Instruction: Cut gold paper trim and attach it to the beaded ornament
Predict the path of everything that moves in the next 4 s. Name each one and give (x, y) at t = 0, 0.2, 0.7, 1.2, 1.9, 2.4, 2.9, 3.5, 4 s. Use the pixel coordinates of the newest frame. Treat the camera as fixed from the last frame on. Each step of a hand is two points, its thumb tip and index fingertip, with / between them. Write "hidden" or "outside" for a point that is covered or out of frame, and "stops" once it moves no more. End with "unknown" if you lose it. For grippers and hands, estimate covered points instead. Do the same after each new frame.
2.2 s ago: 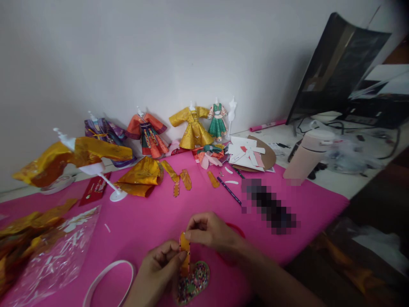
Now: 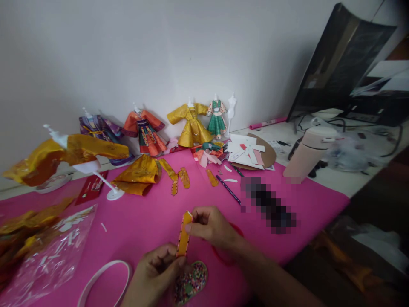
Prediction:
beaded gold trim strip: (184, 235) (184, 235) (185, 232) (178, 238) (171, 236) (159, 233) (160, 230) (165, 230) (165, 230)
left hand: (187, 256)/(178, 273) (185, 255)/(180, 267) (188, 256)/(182, 267) (184, 250)/(184, 253) (178, 245)/(176, 251) (163, 241)/(162, 250) (166, 239)/(166, 247) (169, 239)/(169, 249) (169, 242)/(165, 246)
right hand: (181, 229)/(191, 230) (181, 228)/(193, 229) (184, 223)/(192, 225) (177, 254)/(184, 246) (176, 252)/(177, 240) (253, 209)/(243, 203) (291, 208)/(288, 209) (284, 206)/(279, 203) (287, 199)/(282, 196)

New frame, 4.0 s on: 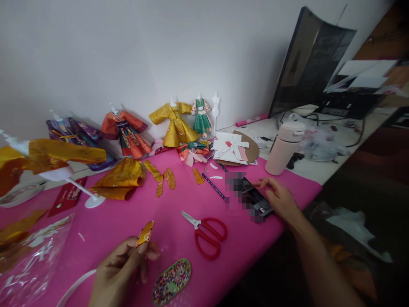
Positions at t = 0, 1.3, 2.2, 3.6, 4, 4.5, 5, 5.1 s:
beaded gold trim strip: (146, 234) (158, 243) (175, 249) (172, 263) (170, 263) (167, 266) (166, 269) (166, 270)
left hand: (149, 245)/(146, 250) (160, 255)/(161, 263) (174, 271)/(172, 280) (179, 292)/(182, 303) (179, 283)/(183, 302) (175, 287)/(185, 289) (177, 292)/(181, 299) (172, 294)/(181, 295)
right hand: (267, 191)/(262, 189) (178, 263)/(163, 263) (176, 248)/(185, 269) (170, 262)/(174, 266) (167, 266)/(172, 268) (167, 268)/(174, 273) (171, 268)/(176, 273) (170, 270)/(175, 274)

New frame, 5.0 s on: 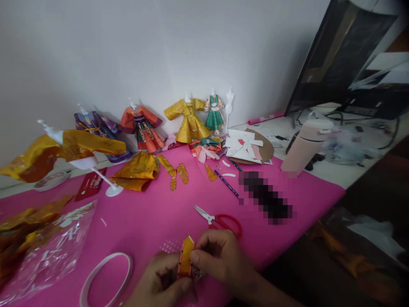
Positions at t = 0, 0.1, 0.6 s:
left hand: (198, 280)/(200, 288) (194, 281)/(200, 284) (192, 281)/(190, 294)

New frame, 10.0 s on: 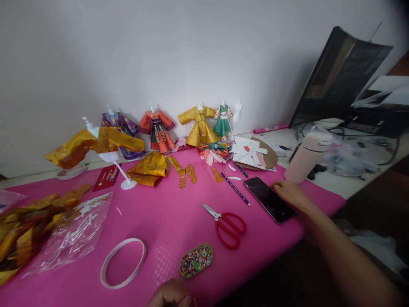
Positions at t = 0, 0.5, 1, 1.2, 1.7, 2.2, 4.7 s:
beaded gold trim strip: hidden hidden (208, 297) outside outside outside outside
right hand: (267, 188)/(267, 185) (266, 186)/(267, 183) (214, 280)/(208, 306) outside outside outside outside

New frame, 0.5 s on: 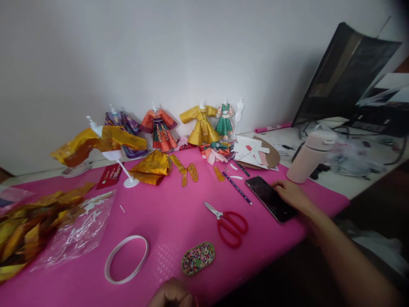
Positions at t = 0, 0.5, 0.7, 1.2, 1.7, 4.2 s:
beaded gold trim strip: hidden (210, 293) outside outside outside outside
right hand: (268, 186)/(269, 182) (216, 277)/(210, 302) outside outside outside outside

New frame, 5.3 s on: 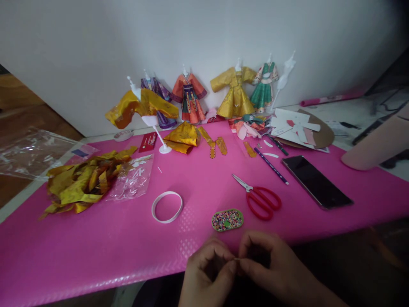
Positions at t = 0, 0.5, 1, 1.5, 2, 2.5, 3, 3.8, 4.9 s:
left hand: (236, 264)/(232, 273) (232, 264)/(233, 271) (234, 260)/(233, 269) (244, 256)/(236, 268) (243, 261)/(239, 272) (244, 265)/(240, 273) (242, 266)/(240, 273) (249, 266)/(239, 273) (246, 268)/(238, 273)

